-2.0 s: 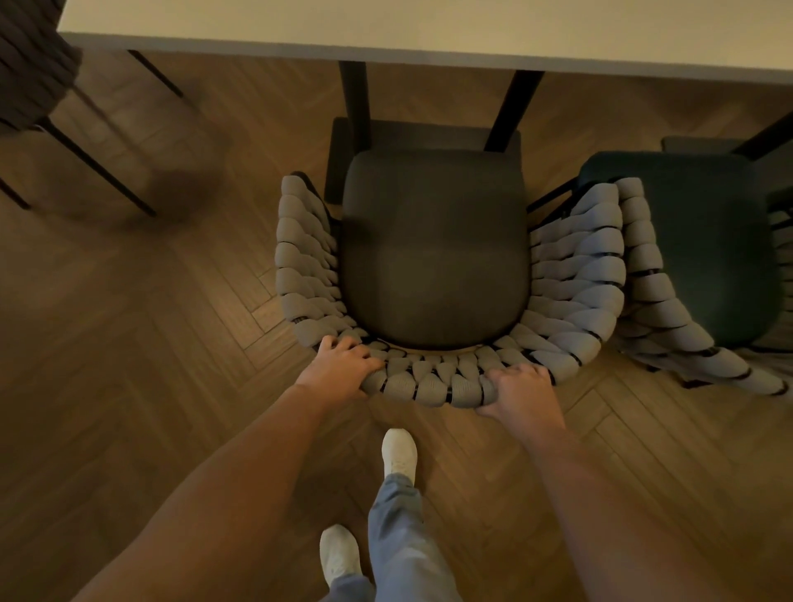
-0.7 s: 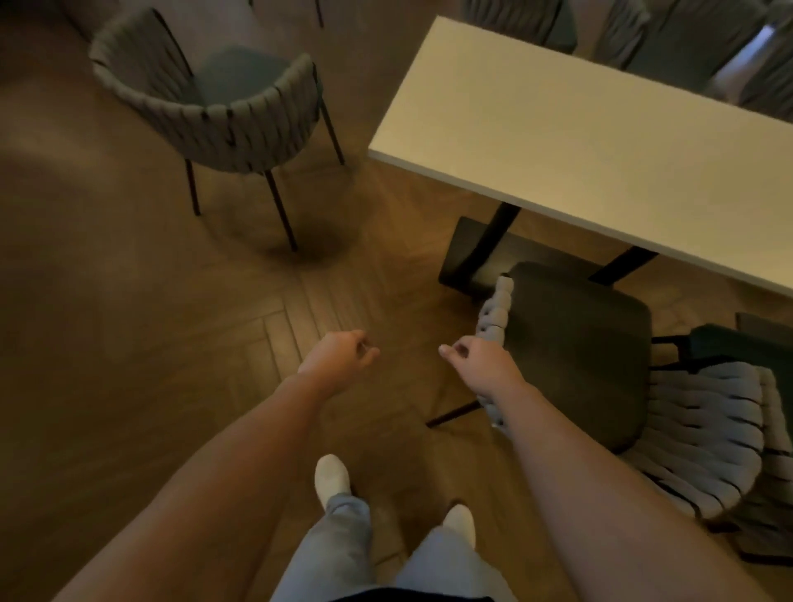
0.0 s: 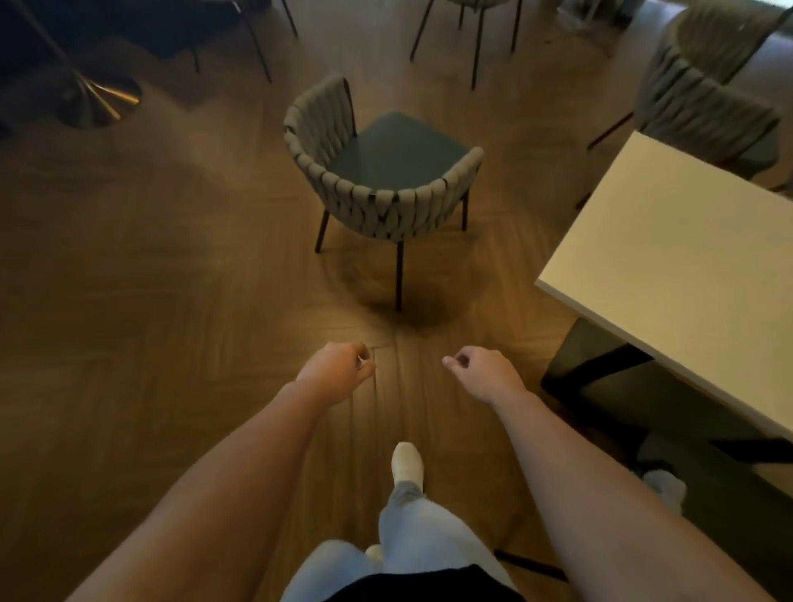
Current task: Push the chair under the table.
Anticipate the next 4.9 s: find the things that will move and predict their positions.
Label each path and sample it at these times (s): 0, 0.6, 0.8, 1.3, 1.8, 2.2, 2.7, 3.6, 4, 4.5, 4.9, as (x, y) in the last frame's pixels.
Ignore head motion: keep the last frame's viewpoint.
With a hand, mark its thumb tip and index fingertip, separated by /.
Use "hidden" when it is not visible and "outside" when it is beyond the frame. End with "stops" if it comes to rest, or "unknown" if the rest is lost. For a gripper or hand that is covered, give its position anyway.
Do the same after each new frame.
woven chair with green seat: (384, 168) (384, 168) (384, 168) (384, 168) (384, 186) (382, 187) (400, 191) (431, 202) (442, 194) (440, 192) (440, 179)
left hand: (374, 362)/(368, 357) (323, 233)/(319, 239) (305, 197)/(303, 206) (298, 141)/(294, 158) (303, 136)/(293, 156) (303, 145)/(298, 144) (323, 139)/(322, 135) (383, 119)/(390, 114) (404, 107)/(410, 108) (418, 102)/(426, 103) (415, 99)/(439, 83)
right hand: (444, 357)/(455, 361) (389, 224)/(399, 237) (378, 192)/(390, 206) (378, 167)/(380, 193) (381, 171)/(383, 198) (384, 182)/(388, 206) (383, 186)/(385, 212) (373, 183)/(363, 203) (382, 176)/(371, 192) (371, 165)/(360, 180) (370, 144)/(356, 166)

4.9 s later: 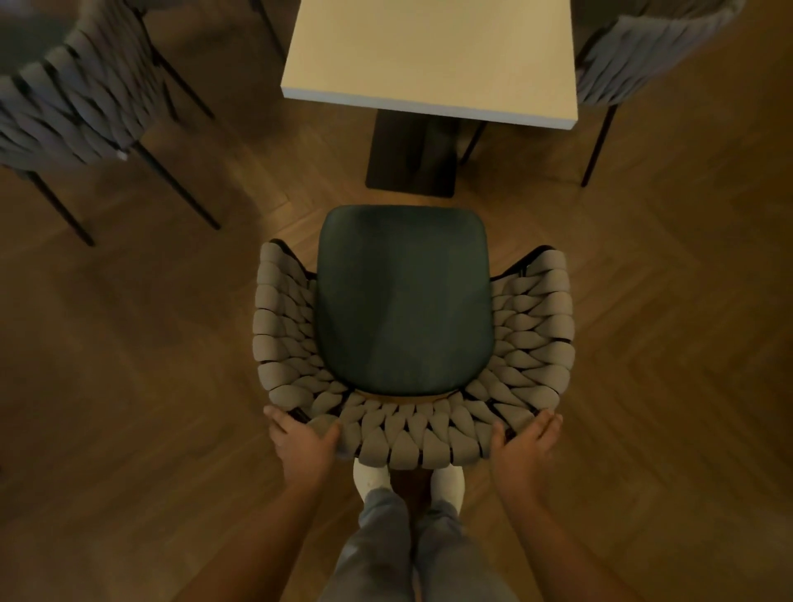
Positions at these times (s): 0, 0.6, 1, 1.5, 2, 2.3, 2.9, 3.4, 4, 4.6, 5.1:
woven chair with green seat: (408, 329) (408, 328) (409, 309) (416, 276) (414, 249) (413, 238) (432, 224) stops
woven chair with green seat: (68, 81) (68, 81) (68, 81) (68, 81) (68, 81) (68, 81) (68, 81) (68, 81) (68, 81) (68, 81) outside
left hand: (340, 421)/(270, 405) (357, 452)/(364, 429) (352, 411)/(362, 389) (352, 345)/(363, 326) (363, 297)/(372, 283) (366, 277)/(377, 263) (316, 219)/(312, 214) (133, 201)/(138, 198) (21, 129)/(30, 139) outside outside
right hand: (492, 424)/(544, 414) (442, 467)/(451, 431) (437, 431)/(444, 402) (434, 375)/(444, 359) (441, 315)/(447, 294) (441, 292)/(449, 272) (374, 217)/(392, 232) (200, 152)/(225, 171) (81, 87)/(113, 103) (0, 50)/(41, 69) outside/(55, 83)

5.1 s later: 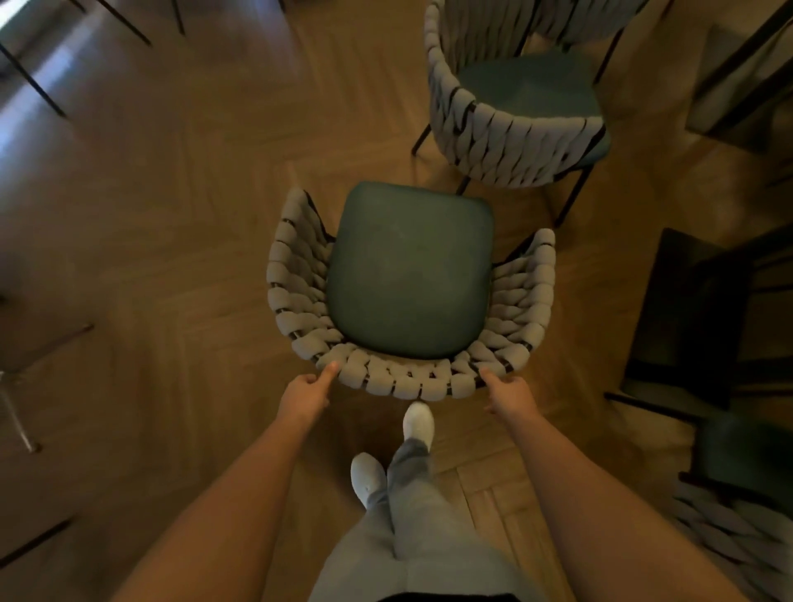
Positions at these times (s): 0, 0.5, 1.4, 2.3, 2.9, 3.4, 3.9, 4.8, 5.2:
woven chair with green seat: (409, 292) (407, 291) (419, 304) (444, 325) (453, 329) (473, 316) (489, 294) (509, 256) (512, 248)
left hand: (334, 362)/(327, 383) (318, 333)/(313, 343) (325, 331)/(320, 312) (343, 329)/(351, 312) (349, 300)/(354, 283) (382, 262)/(386, 250) (411, 219)/(422, 212) (465, 169)/(458, 159) (420, 188)/(449, 194)
right hand: (479, 366)/(502, 380) (490, 338)/(500, 368) (510, 372)/(512, 398) (511, 432)/(506, 461) (482, 442)/(472, 464) (475, 419)/(458, 438) (469, 379)/(449, 401) (459, 302)/(448, 339) (429, 237)/(441, 279)

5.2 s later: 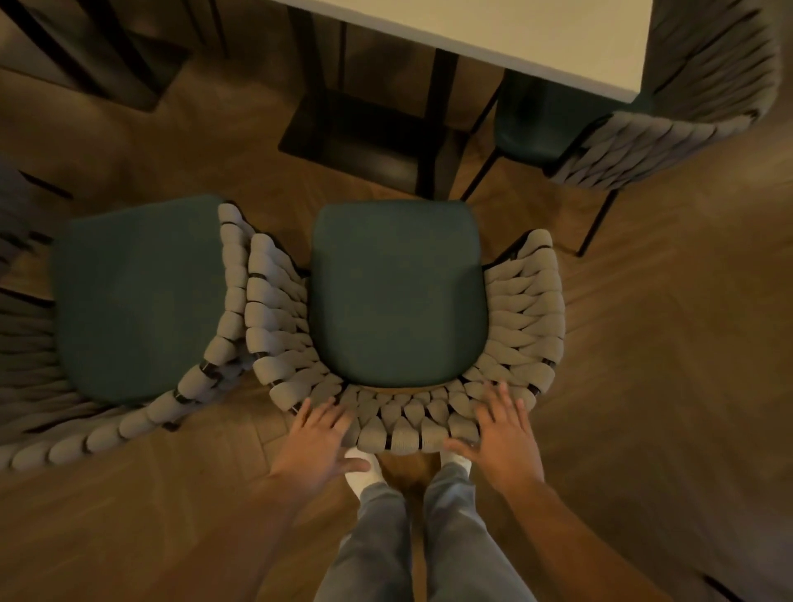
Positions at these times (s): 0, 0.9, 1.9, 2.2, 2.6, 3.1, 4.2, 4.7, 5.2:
woven chair with green seat: (400, 320) (403, 261) (406, 214) (407, 207) (415, 203) stops
woven chair with green seat: (130, 320) (130, 320) (130, 320) (130, 320) (130, 320) (130, 320) (181, 323) (187, 327) (179, 317)
left hand: (372, 457)/(352, 406) (335, 338)/(346, 319) (325, 258)/(340, 248) (337, 266)/(344, 242) (334, 212)/(329, 212) (199, 291)/(202, 297) outside outside outside
right hand: (444, 436)/(473, 408) (423, 356)/(444, 336) (401, 281)/(426, 269) (397, 262)/(425, 266) (375, 238)/(392, 250) (270, 277)/(292, 284) (191, 353)/(234, 370) (194, 346)/(228, 366) (171, 347)/(192, 362)

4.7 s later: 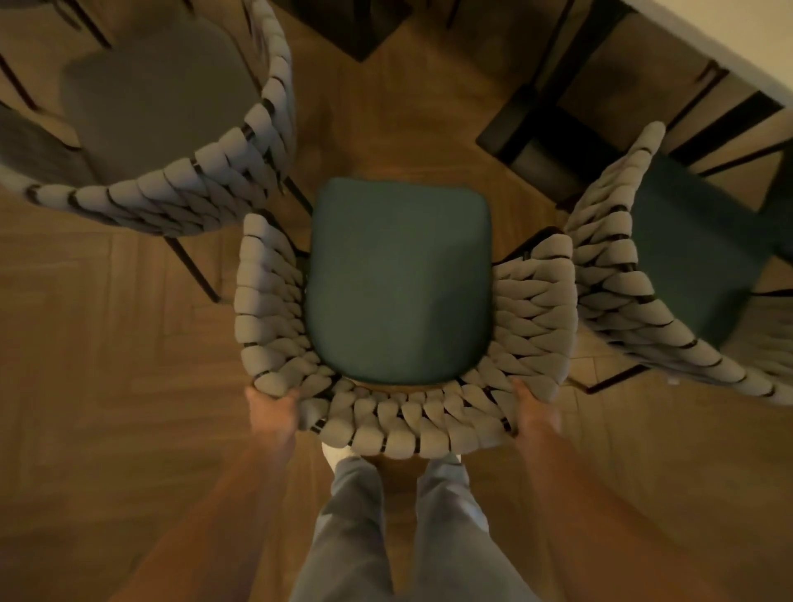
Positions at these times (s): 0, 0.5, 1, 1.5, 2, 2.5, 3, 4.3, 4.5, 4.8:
woven chair with green seat: (400, 313) (394, 299) (396, 278) (396, 260) (394, 252) (395, 253) (418, 214) (472, 130) (479, 127) (479, 127)
left hand: (298, 387)/(271, 381) (270, 350)/(249, 338) (260, 291)/(242, 274) (264, 246)/(247, 226) (277, 246)/(241, 204) (284, 294)/(310, 289) (318, 234)/(343, 236) (393, 142)/(413, 138) (424, 119)/(429, 108) (394, 42)/(389, 63)
right hand: (516, 377)/(528, 402) (495, 370)/(499, 387) (473, 356)/(479, 382) (456, 336)/(459, 366) (425, 337)/(470, 360) (358, 353)/(383, 332) (391, 294)/(409, 282) (449, 185)/(472, 179) (464, 149)/(477, 174) (443, 93)/(454, 115)

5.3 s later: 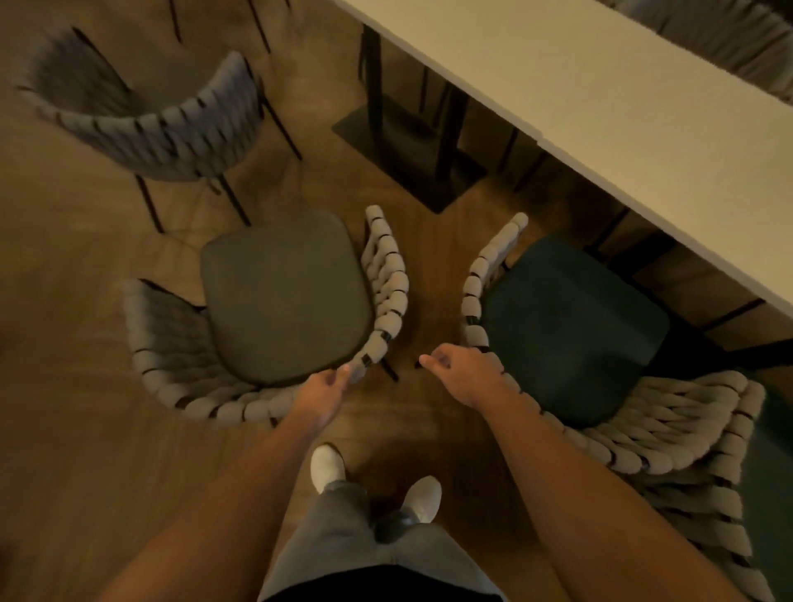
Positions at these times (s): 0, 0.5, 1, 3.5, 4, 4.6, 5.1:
woven chair with gray seat: (283, 317) (295, 323) (306, 327) (319, 281) (312, 280) (328, 275) (363, 260)
left hand: (348, 363)/(352, 389) (213, 399)/(227, 422) (227, 400)/(218, 388) (178, 240)/(183, 234) (152, 265)/(182, 248) (185, 232)/(209, 241) (235, 211)/(256, 219)
right hand: (424, 356)/(431, 359) (360, 342)/(381, 356) (366, 326)/(391, 346) (280, 319)/(274, 349) (201, 296)/(238, 316) (214, 311)/(249, 311) (264, 281)/(299, 286)

